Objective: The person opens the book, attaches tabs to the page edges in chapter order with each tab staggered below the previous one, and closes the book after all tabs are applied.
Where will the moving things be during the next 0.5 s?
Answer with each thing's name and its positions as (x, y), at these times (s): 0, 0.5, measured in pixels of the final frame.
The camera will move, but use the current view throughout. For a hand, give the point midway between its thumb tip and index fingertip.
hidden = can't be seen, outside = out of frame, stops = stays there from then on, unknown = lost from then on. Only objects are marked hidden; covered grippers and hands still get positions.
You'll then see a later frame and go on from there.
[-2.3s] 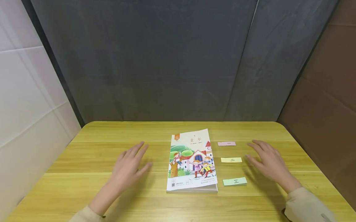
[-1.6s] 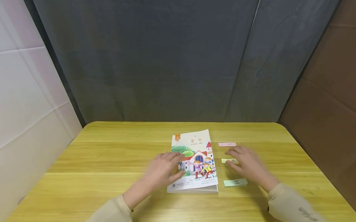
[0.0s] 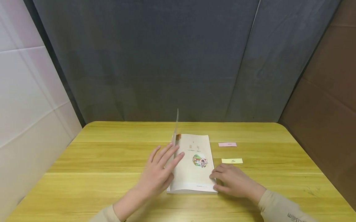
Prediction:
illustrated paperback book: (192, 163) (183, 162)
left hand: (169, 161) (150, 162)

